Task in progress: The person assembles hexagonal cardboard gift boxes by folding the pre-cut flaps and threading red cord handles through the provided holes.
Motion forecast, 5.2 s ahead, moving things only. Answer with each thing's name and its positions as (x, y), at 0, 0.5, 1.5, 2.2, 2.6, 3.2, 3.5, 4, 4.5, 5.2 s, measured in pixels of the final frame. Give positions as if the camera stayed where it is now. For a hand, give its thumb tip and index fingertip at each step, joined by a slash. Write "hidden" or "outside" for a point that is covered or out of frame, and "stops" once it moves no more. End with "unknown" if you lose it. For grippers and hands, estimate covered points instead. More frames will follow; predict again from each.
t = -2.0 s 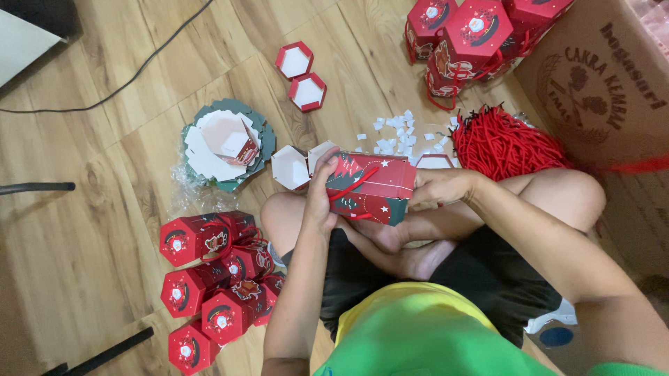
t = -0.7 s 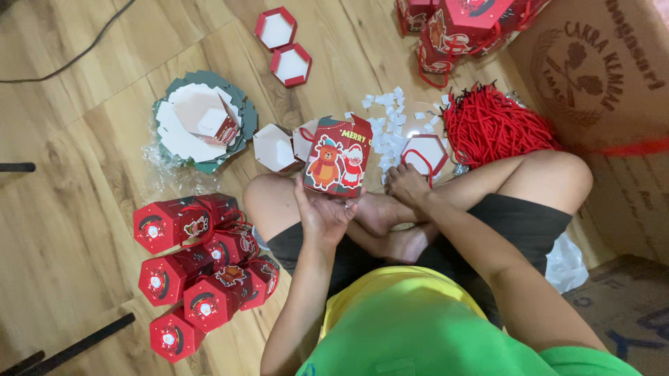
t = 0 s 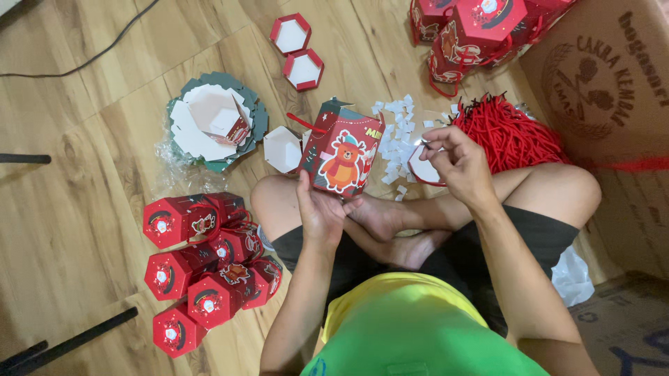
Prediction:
red hexagonal Christmas gift box: (342, 151) (341, 153) (353, 155) (349, 157) (351, 154) (342, 151) (336, 156) (344, 131) (364, 149) (361, 148)
red cord handle: (416, 169) (420, 161) (412, 176) (417, 167) (415, 165) (413, 173) (404, 172) (402, 166) (428, 147) (415, 168)
left hand: (298, 176)/(332, 168) (300, 182)/(330, 171) (298, 177)/(354, 174) (300, 181)/(340, 171) (300, 177)/(346, 171) (290, 179)/(333, 169) (307, 192)/(293, 168) (346, 176)/(294, 139) (312, 173)/(361, 165) (309, 177)/(352, 167)
right hand: (432, 161)/(428, 143) (399, 157)/(396, 155) (389, 170)/(388, 171) (389, 166)/(390, 167) (394, 168)/(389, 165) (409, 150)/(407, 145) (410, 182)/(411, 181) (394, 193)/(400, 187) (422, 155)/(415, 143) (395, 164)/(391, 165)

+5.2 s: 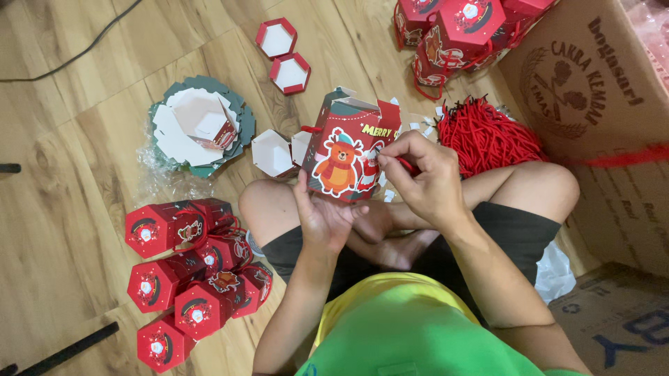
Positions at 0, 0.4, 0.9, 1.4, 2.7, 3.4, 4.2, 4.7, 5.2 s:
red hexagonal Christmas gift box: (350, 147) (353, 151) (353, 151) (363, 162) (386, 175) (386, 174) (395, 170) (397, 164) (404, 138)
red cord handle: (406, 164) (405, 158) (404, 152) (413, 157) (400, 185) (397, 183) (408, 183) (409, 185) (380, 174)
left hand: (299, 177)/(341, 167) (307, 177)/(348, 170) (307, 176)/(346, 167) (314, 177)/(353, 172) (395, 193)/(347, 142) (371, 185)/(343, 144) unknown
right hand: (385, 161)/(382, 161) (381, 166)/(383, 159) (383, 158)/(387, 150) (390, 172)/(392, 135) (409, 182)/(397, 175) (415, 171)/(404, 170) (435, 183)/(446, 181) (435, 175)/(447, 171) (401, 182)/(408, 179)

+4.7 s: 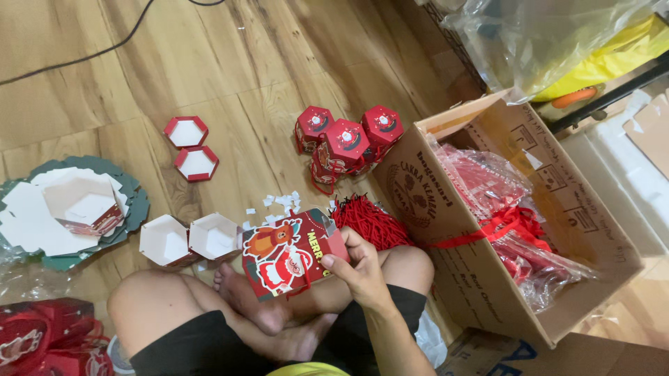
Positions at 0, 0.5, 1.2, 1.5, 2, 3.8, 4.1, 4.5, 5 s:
red hexagonal Christmas gift box: (292, 254) (296, 232) (276, 251) (282, 256) (275, 256) (275, 262) stops
red cord handle: (301, 272) (275, 262) (261, 286) (258, 302) (260, 288) (265, 292) (267, 290) stops
right hand: (322, 262)/(331, 259) (293, 269)/(299, 266) (303, 270)/(315, 267) (312, 256)/(322, 254) (307, 260)/(320, 258) (293, 276)/(304, 275) (296, 274)/(308, 276) stops

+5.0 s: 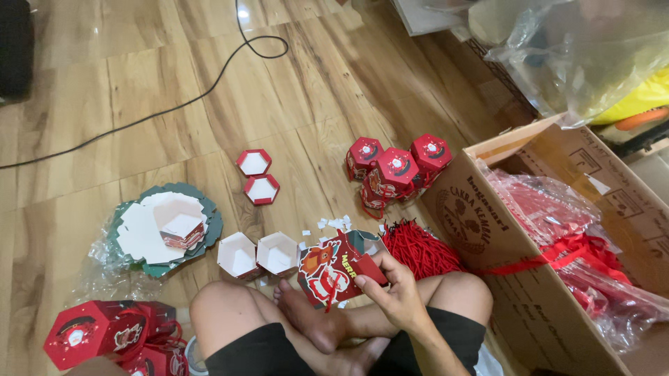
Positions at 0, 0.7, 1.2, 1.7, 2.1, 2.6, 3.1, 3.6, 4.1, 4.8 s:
red hexagonal Christmas gift box: (339, 268) (338, 275) (337, 270) (347, 266) (342, 264) (317, 254) (308, 248) (305, 250) (308, 250) (318, 253)
red cord handle: (333, 291) (332, 298) (333, 294) (342, 289) (346, 284) (320, 270) (316, 272) (330, 265) (327, 284) (331, 290)
left hand: (325, 297)/(288, 300) (369, 340)/(272, 304) unknown
right hand: (360, 284)/(368, 284) (361, 286)/(370, 286) (358, 284)/(365, 283) (374, 277)/(381, 274) (368, 255)/(376, 250) (326, 312)/(323, 298) (343, 310)/(329, 309) (380, 280)/(382, 278) (371, 279)/(366, 276) (356, 270)/(353, 266)

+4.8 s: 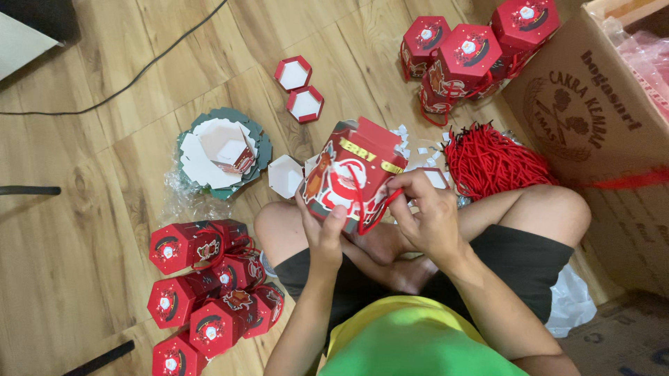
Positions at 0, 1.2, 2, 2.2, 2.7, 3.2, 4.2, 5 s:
red hexagonal Christmas gift box: (351, 178) (377, 196) (365, 193) (345, 170) (357, 172) (348, 172) (360, 203) (363, 206)
red cord handle: (366, 219) (361, 234) (350, 232) (370, 200) (388, 194) (391, 194) (401, 256) (398, 249)
red hexagonal lid with white inside: (431, 182) (431, 182) (431, 182) (431, 182) (425, 184) (424, 167) (399, 185) (363, 183)
left hand: (349, 214)/(313, 180) (340, 202)/(353, 192) (331, 197)/(330, 181) (358, 200)/(310, 156) (370, 201)/(329, 150) (345, 199)/(301, 158) (326, 215)/(336, 186) (335, 234)/(318, 173)
right hand: (396, 196)/(392, 192) (410, 198)/(400, 212) (402, 189)/(393, 190) (428, 170)/(427, 168) (431, 199)/(430, 194) (446, 174)/(441, 168) (414, 154)/(408, 158) (404, 240)/(421, 148)

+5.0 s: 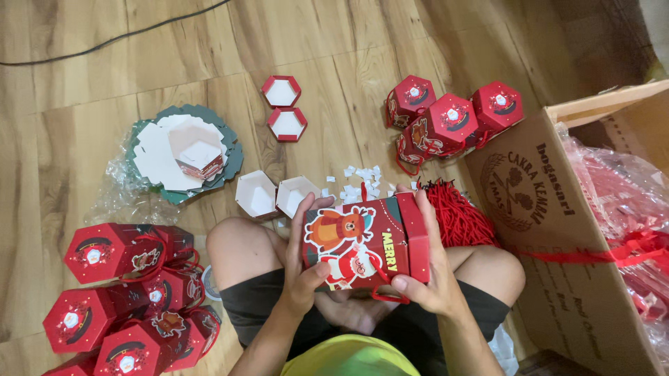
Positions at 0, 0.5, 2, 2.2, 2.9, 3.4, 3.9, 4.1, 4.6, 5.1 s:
red hexagonal Christmas gift box: (358, 245) (360, 253) (356, 266) (362, 270) (352, 275) (355, 254) (358, 256) (361, 253) (357, 244) (360, 247)
red cord handle: (388, 296) (390, 293) (382, 304) (390, 309) (379, 323) (382, 325) (379, 327) (383, 322) (376, 303) (386, 305)
red hexagonal lid with white inside: (414, 237) (412, 249) (372, 271) (383, 270) (363, 297) (360, 270) (356, 288) (364, 285) (367, 275) (370, 276)
left hand: (327, 271)/(312, 201) (330, 278)/(322, 227) (337, 279)/(322, 216) (358, 306)/(321, 220) (339, 301)/(323, 226) (327, 240)/(331, 210) (362, 289)/(312, 215) (362, 278)/(321, 214) (348, 242)/(333, 204) (358, 271)/(315, 212)
right hand: (396, 288)/(421, 199) (406, 291)/(427, 208) (414, 300)/(424, 205) (421, 296)/(426, 202) (399, 331)/(413, 216) (399, 305)/(415, 211) (398, 298)/(417, 199) (402, 284)/(419, 206) (393, 301)/(418, 212) (407, 273)/(425, 205)

